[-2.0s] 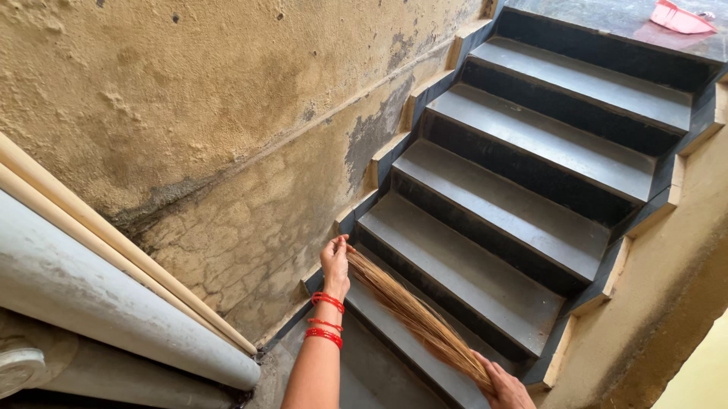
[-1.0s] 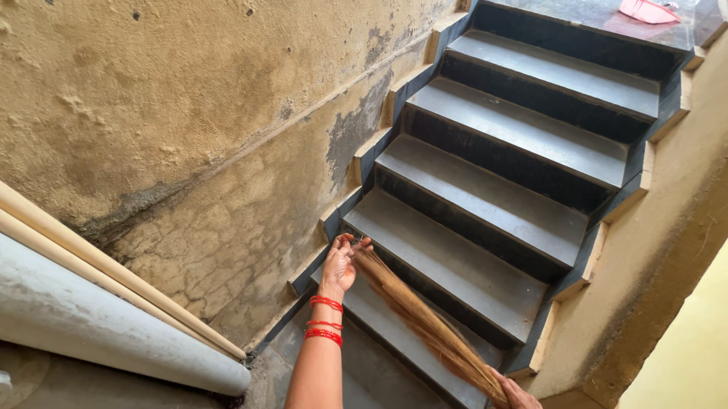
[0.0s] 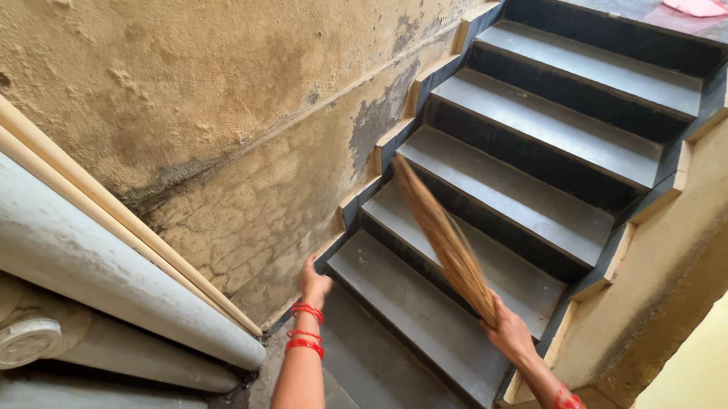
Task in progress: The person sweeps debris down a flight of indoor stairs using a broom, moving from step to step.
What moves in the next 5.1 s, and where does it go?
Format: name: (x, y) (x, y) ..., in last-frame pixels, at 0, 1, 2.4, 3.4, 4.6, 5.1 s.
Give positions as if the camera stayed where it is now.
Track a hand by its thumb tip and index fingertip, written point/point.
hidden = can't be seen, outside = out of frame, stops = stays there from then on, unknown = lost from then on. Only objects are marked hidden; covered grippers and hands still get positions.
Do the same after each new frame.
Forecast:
grass broom with orange handle: (466, 278) (460, 256) (426, 216) (426, 228) (435, 201) (432, 206)
left hand: (327, 280)/(313, 256) (499, 294)/(494, 291) (435, 318)/(436, 316) (421, 308)/(422, 308) (423, 293)/(424, 293) (430, 299)/(432, 299)
right hand: (483, 321)/(492, 286) (502, 327)/(515, 293) (472, 305)/(471, 275) (510, 349)/(492, 305) (529, 266)/(503, 239) (543, 281)/(512, 250)

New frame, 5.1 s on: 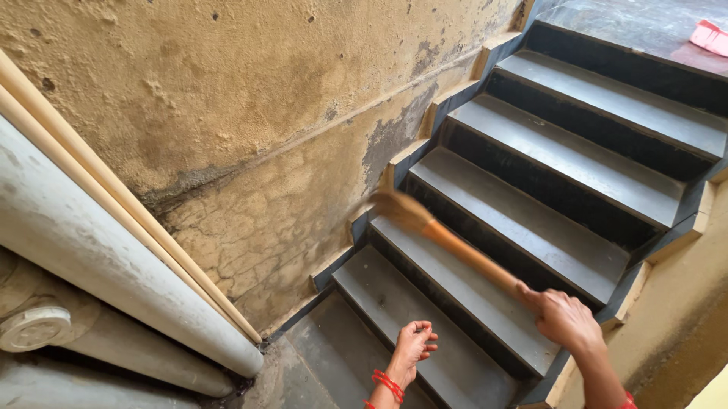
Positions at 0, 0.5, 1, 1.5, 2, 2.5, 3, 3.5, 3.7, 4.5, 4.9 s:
grass broom with orange handle: (438, 232) (408, 257) (406, 248) (447, 236) (398, 303) (453, 285) (436, 257) (475, 304) (436, 290) (450, 325) (448, 312)
left hand: (429, 326)/(431, 326) (430, 334)/(431, 334) (437, 339)/(439, 339) (434, 343)/(436, 344) (445, 348)/(447, 347) (460, 360)/(461, 361) (423, 353)/(426, 354) (386, 350)/(390, 350) (381, 346)/(384, 346) (388, 361)/(393, 362) (385, 360)/(389, 361)
right hand: (545, 319)/(516, 284) (533, 338)/(502, 303) (497, 316)/(471, 285) (523, 313)/(502, 290) (533, 384)/(505, 344) (523, 408)/(535, 380) (449, 332)/(445, 329) (435, 346)/(440, 346) (409, 342)/(416, 339) (413, 408)/(438, 386) (427, 396)/(440, 379)

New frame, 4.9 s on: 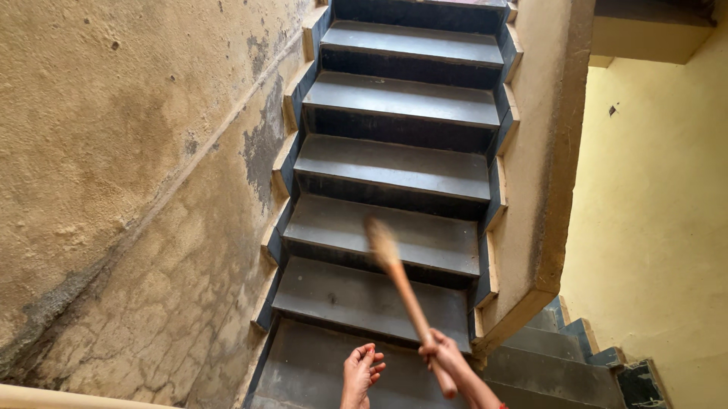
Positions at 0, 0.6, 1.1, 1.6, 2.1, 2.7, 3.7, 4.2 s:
grass broom with orange handle: (397, 273) (370, 255) (363, 249) (333, 239) (345, 281) (366, 261) (304, 219) (351, 226)
left hand: (371, 347)/(375, 345) (358, 344)/(362, 342) (341, 346)/(346, 345) (330, 352)/(335, 350) (354, 331)/(358, 328) (396, 323)/(399, 321) (338, 319)/(342, 316) (361, 298)/(365, 297)
right hand: (420, 349)/(420, 329) (392, 319)/(393, 302) (348, 289)/(353, 284) (374, 300)/(376, 279) (430, 328)/(413, 300) (455, 326)/(438, 299) (330, 264)/(327, 256) (406, 270)/(396, 247)

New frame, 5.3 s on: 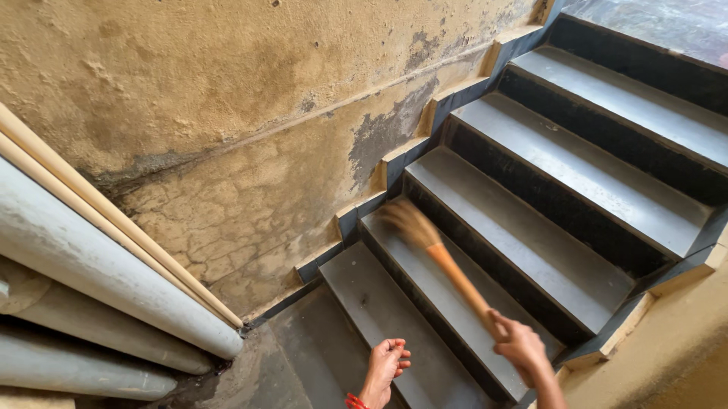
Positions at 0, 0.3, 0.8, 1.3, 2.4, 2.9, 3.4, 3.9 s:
grass broom with orange handle: (440, 254) (423, 256) (450, 250) (444, 261) (395, 289) (368, 299) (347, 311) (331, 314)
left hand: (400, 343)/(405, 344) (410, 350)/(415, 350) (399, 355)/(405, 355) (394, 359)/(399, 359) (386, 368)/(392, 367) (359, 385)/(367, 384) outside/(339, 408) outside
right hand: (496, 352)/(491, 313) (473, 329)/(465, 296) (485, 326)/(487, 295) (517, 359)/(508, 313) (456, 372)/(450, 336) outside/(431, 375) (379, 400)/(389, 369) (383, 398)/(377, 358)

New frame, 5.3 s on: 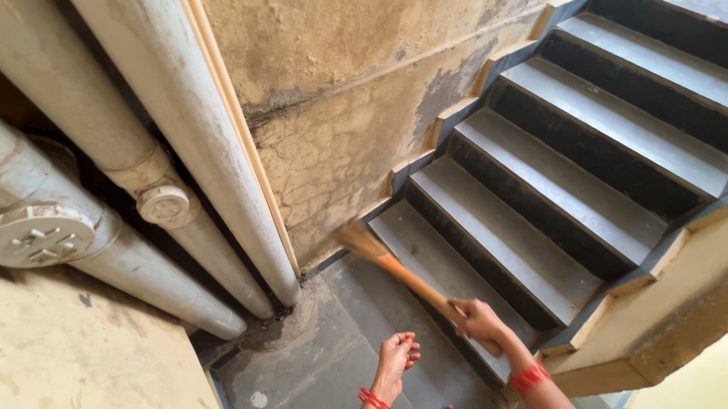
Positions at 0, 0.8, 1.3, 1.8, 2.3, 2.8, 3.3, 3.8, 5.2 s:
grass broom with orange handle: (390, 264) (382, 273) (348, 301) (380, 273) (379, 270) (355, 294) (386, 273) (460, 258) (431, 267)
left hand: (409, 336)/(415, 336) (398, 344)/(403, 342) (389, 357)/(393, 355) (385, 361)/(389, 360) (377, 358)/(382, 357) (376, 361)/(381, 360) (388, 350)/(393, 349) (413, 339)/(417, 339) (382, 322)/(387, 325)
right hand: (461, 328)/(450, 298) (415, 321)/(413, 307) (420, 344)/(405, 319) (412, 323)/(411, 302) (433, 328)/(424, 301) (429, 336)/(413, 315) (433, 324)/(427, 324) (474, 332)/(472, 318) (416, 298)/(418, 298)

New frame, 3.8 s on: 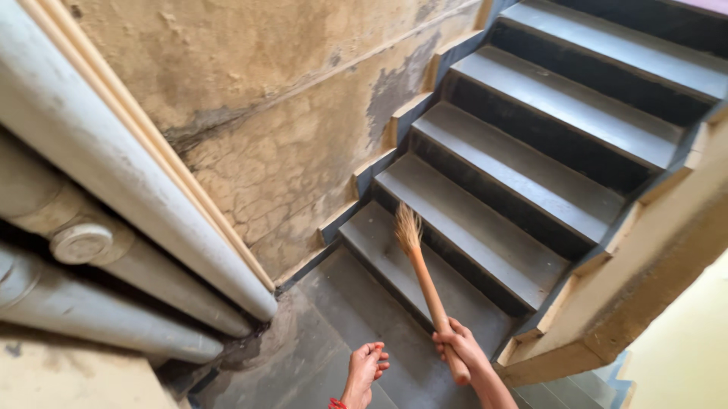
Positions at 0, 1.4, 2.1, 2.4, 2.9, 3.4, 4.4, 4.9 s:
grass broom with orange handle: (417, 259) (392, 270) (406, 291) (368, 253) (383, 266) (360, 233) (404, 242) (407, 243)
left hand: (379, 345)/(384, 345) (347, 332)/(353, 334) (344, 329)/(350, 330) (342, 326)/(348, 329) (331, 323)/(339, 323) (336, 313)/(342, 312) (388, 321)/(392, 320) (396, 327)/(400, 328)
right hand: (435, 333)/(435, 318) (379, 304)/(381, 303) (379, 320)/(384, 316) (369, 315)/(374, 304) (360, 279)/(362, 278) (375, 296)/(377, 276) (458, 312)/(456, 280) (469, 309)/(458, 278)

